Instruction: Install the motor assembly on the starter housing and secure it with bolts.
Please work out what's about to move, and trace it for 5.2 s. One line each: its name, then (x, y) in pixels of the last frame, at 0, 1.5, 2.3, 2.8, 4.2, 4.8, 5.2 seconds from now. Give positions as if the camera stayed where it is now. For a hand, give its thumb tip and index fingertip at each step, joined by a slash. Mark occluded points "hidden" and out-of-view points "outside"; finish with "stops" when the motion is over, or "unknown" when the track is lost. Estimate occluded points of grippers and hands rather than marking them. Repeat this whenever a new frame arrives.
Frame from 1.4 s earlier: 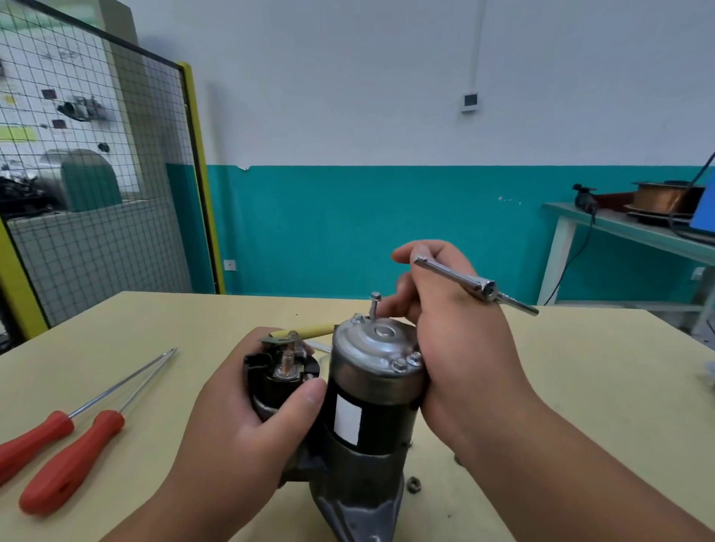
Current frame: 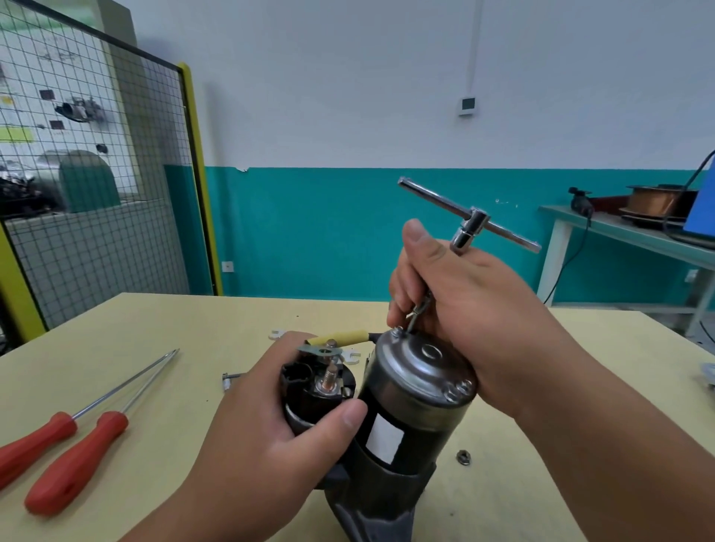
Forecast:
starter motor: (382, 436) (369, 422) (368, 421) (366, 425) (376, 429) (368, 426) (369, 425)
T-handle socket wrench: (463, 239) (429, 238) (425, 235) (421, 240) (437, 235) (428, 238) (437, 244)
long steel bolt: (413, 318) (388, 309) (386, 309) (381, 311) (399, 320) (387, 314) (386, 314)
yellow cable with ring terminal: (337, 340) (318, 332) (316, 333) (313, 335) (329, 338) (319, 334) (319, 333)
left hand: (357, 416)/(355, 367) (332, 391)/(329, 351) (328, 391)/(329, 356) (326, 395)/(326, 357) (346, 412)/(342, 356) (336, 400)/(335, 356) (335, 402)/(336, 361)
right hand: (405, 216)/(405, 303) (375, 260)/(369, 303) (386, 273)/(366, 304) (381, 268)/(352, 296) (397, 241)/(382, 293) (405, 253)/(352, 267) (395, 250)/(353, 264)

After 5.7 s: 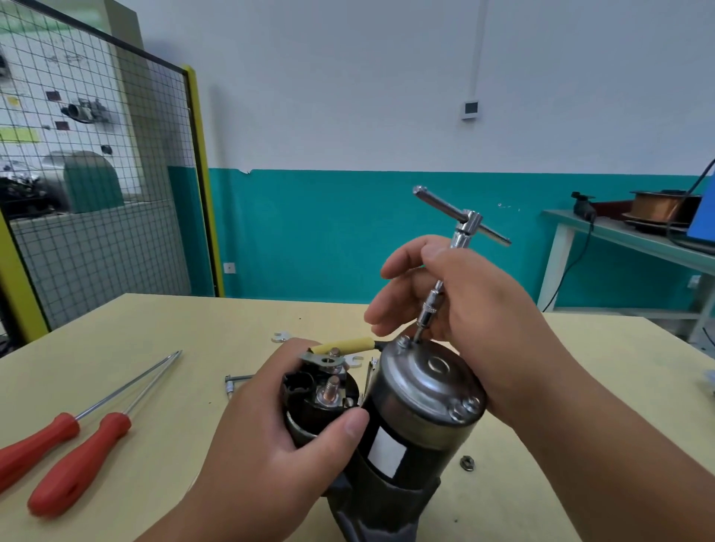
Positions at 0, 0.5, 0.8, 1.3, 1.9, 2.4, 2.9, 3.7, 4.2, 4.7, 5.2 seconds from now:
starter motor: (385, 441) (380, 435) (375, 433) (375, 428) (377, 431) (377, 429) stops
T-handle socket wrench: (459, 240) (418, 236) (422, 236) (415, 238) (425, 243) (431, 245) (410, 240) (429, 244) (433, 249) (400, 241) (405, 241)
long steel bolt: (418, 333) (408, 326) (401, 323) (395, 318) (398, 320) (395, 319) (394, 320) (391, 319) stops
yellow cable with ring terminal: (342, 348) (336, 341) (330, 339) (327, 336) (330, 337) (329, 337) stops
left hand: (360, 426)/(353, 360) (351, 413)/(345, 363) (343, 406)/(340, 359) (343, 401)/(339, 359) (343, 404)/(339, 363) (342, 407)/(338, 358) (339, 402)/(338, 361) (336, 400)/(334, 357) (337, 396)/(329, 360) (337, 401)/(334, 367) (335, 399)/(334, 366)
right hand: (427, 255)/(388, 279) (403, 238)/(364, 245) (416, 247)/(368, 262) (397, 250)/(373, 272) (393, 269)/(404, 286) (390, 265)/(391, 283) (384, 264)/(397, 290) (403, 253)/(380, 267) (391, 257)/(393, 275) (381, 265)/(390, 283) (394, 260)/(380, 281)

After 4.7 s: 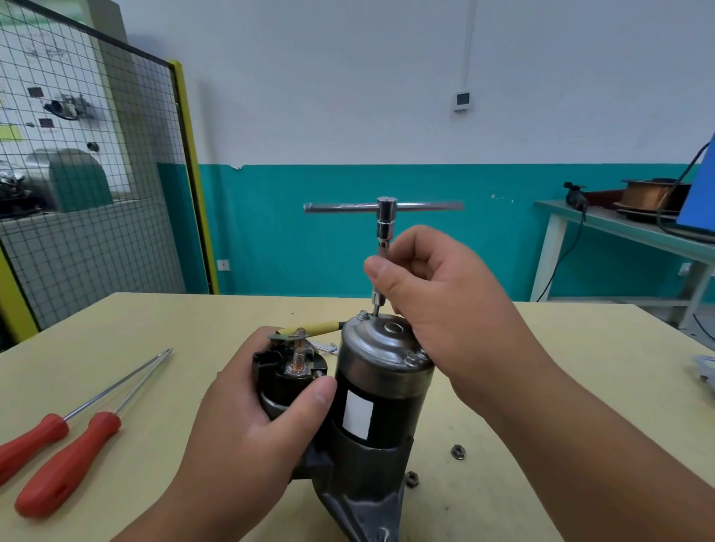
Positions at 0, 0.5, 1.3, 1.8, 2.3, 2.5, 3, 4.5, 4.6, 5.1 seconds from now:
starter motor: (360, 419) (359, 418) (359, 417) (359, 418) (358, 418) (358, 416) (358, 414) (382, 434) (386, 438) (380, 433)
T-handle socket wrench: (384, 231) (390, 231) (402, 235) (405, 238) (399, 237) (409, 240) (403, 239) (334, 347) (335, 342) (432, 219)
long steel bolt: (375, 312) (374, 310) (373, 310) (373, 311) (372, 310) (369, 309) (370, 309) hidden hidden (410, 322)
yellow cable with ring terminal: (311, 330) (309, 329) (308, 328) (308, 328) (307, 328) (307, 327) (307, 327) (338, 335) (337, 335) (333, 338)
left hand: (322, 394)/(320, 360) (320, 391)/(320, 359) (319, 386)/(317, 355) (321, 390)/(322, 365) (320, 386)/(317, 357) (318, 385)/(319, 356) (317, 386)/(317, 357) (354, 423)/(342, 358) (359, 426)/(348, 354) (352, 419)/(350, 365)
right hand: (366, 256)/(375, 274) (379, 251)/(366, 272) (384, 246)/(376, 265) (378, 249)/(378, 268) (372, 254)/(383, 279) (380, 249)/(376, 265) (372, 253)/(386, 278) (364, 332)/(378, 333) (371, 335)/(386, 334) (424, 258)/(420, 267)

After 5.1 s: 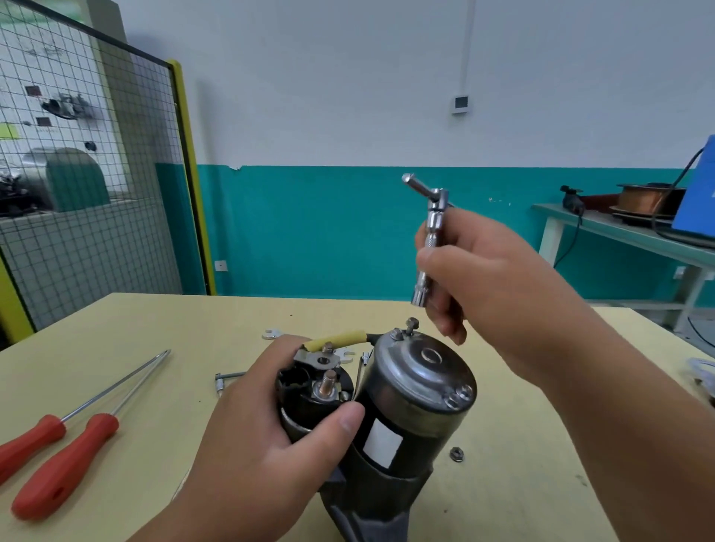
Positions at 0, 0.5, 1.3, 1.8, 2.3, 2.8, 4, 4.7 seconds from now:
starter motor: (381, 436) (383, 438) (362, 422) stops
T-handle socket wrench: (433, 224) (429, 241) (404, 246) (401, 241) (388, 238) (400, 241) (388, 241) (399, 245)
long steel bolt: (411, 325) (415, 328) (378, 315) (382, 319) (379, 317) stops
yellow cable with ring terminal: (335, 341) (338, 342) (314, 331) stops
left hand: (354, 421)/(351, 368) (359, 422)/(356, 364) (327, 394)/(321, 367) (326, 397)/(324, 364) (326, 399)/(323, 370) (322, 394)/(317, 365) stops
right hand: (425, 261)/(421, 270) (425, 270)/(407, 280) (370, 268)/(393, 279) (369, 269)/(396, 290) (373, 269)/(368, 282) (386, 267)/(363, 273) (369, 274)/(366, 285) (363, 268)/(385, 288)

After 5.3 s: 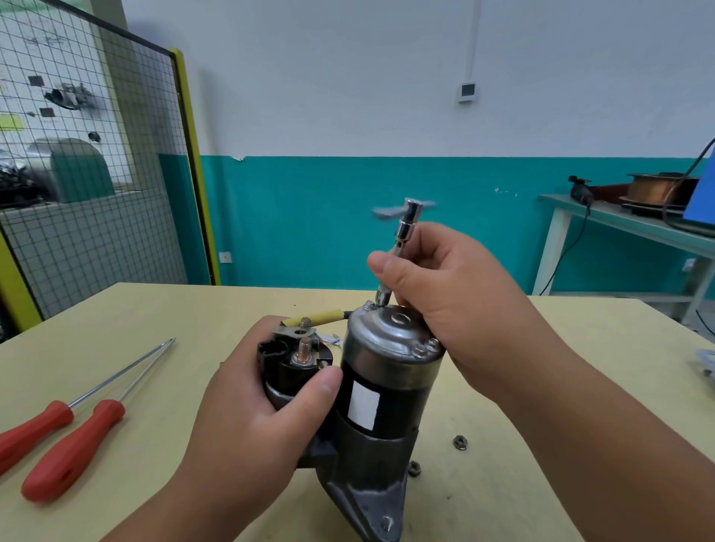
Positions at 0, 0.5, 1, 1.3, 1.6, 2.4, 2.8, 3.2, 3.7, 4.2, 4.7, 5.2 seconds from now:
starter motor: (365, 409) (363, 409) (363, 408) (362, 407) (362, 408) (363, 409) (366, 410) (368, 412) (378, 420) (380, 425) (375, 417) (372, 417)
T-handle socket wrench: (404, 231) (394, 229) (383, 228) (401, 230) (387, 229) (389, 230) (422, 238) (429, 242) (435, 239) (447, 244) (423, 240) (425, 234)
long steel bolt: (380, 306) (379, 306) (378, 305) (377, 306) (378, 305) (380, 307) (386, 307) (390, 308) (404, 317) (409, 323) (400, 315) (402, 318)
yellow cable with ring terminal: (315, 318) (313, 318) (312, 318) (312, 318) (311, 318) (313, 318) (318, 319) (320, 320) (331, 325) (335, 329) (328, 324) (328, 324)
left hand: (326, 375)/(320, 348) (325, 376)/(319, 349) (323, 373)/(317, 349) (324, 376)/(320, 353) (324, 376)/(318, 349) (324, 378)/(320, 353) (331, 387)/(332, 353) (332, 387)/(334, 349) (345, 399)/(341, 357) (346, 407)/(341, 353) (338, 396)/(336, 356) (343, 393)/(341, 354)
right hand: (371, 255)/(387, 276) (372, 256)/(381, 277) (374, 255)/(365, 270) (385, 248)/(360, 258) (372, 253)/(374, 272) (372, 253)/(366, 274) (420, 248)/(361, 226) (439, 193)/(364, 228) (431, 195)/(378, 223) (449, 215)/(385, 232) (421, 199)/(370, 197) (410, 228)/(398, 156)

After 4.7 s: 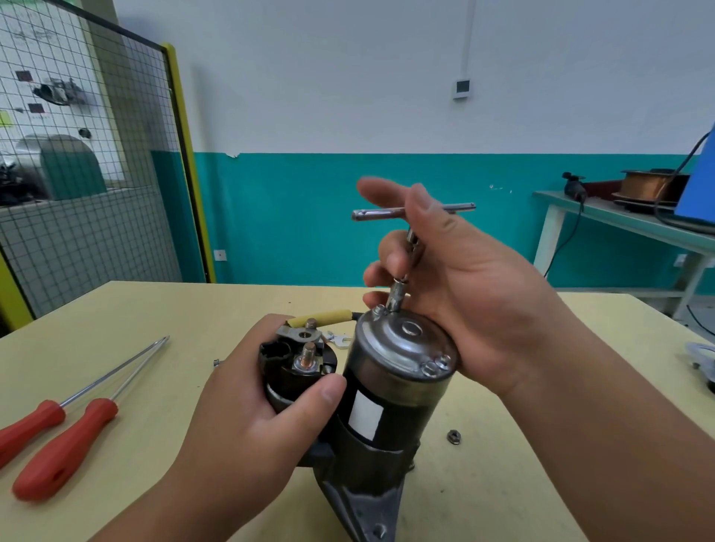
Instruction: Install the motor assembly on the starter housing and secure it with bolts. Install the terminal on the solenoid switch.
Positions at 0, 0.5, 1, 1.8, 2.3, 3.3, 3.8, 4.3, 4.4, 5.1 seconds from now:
starter motor: (368, 412) (364, 412) (370, 419) (363, 428) (362, 449) (365, 454) (362, 455) (354, 476) (347, 473) (330, 443)
T-handle socket wrench: (412, 235) (414, 229) (442, 212) (458, 465) stops
long steel bolt: (392, 311) (395, 314) (399, 314) (400, 323) (401, 349) (421, 365) (426, 395) (431, 427) (424, 425) (394, 381)
yellow cable with ring terminal: (321, 320) (320, 320) (326, 322) (324, 328) (320, 340) (327, 348) (323, 348) (366, 353) (360, 352) (321, 336)
left hand: (331, 392)/(329, 352) (335, 389)/(333, 350) (342, 387)/(335, 344) (334, 394)/(330, 345) (349, 410)/(339, 351) (335, 424)/(341, 360) (331, 419)/(346, 355) (342, 388)/(337, 352) (334, 381)/(336, 353) (302, 358)/(298, 322)
right hand: (412, 194)/(361, 192) (402, 223)/(390, 151) (430, 187)/(398, 168) (451, 325)/(423, 317) (313, 322)/(287, 324) (318, 333)/(313, 334) (311, 329)/(295, 329) (321, 335)/(311, 343) (318, 333)/(307, 344) (431, 352)/(435, 366)

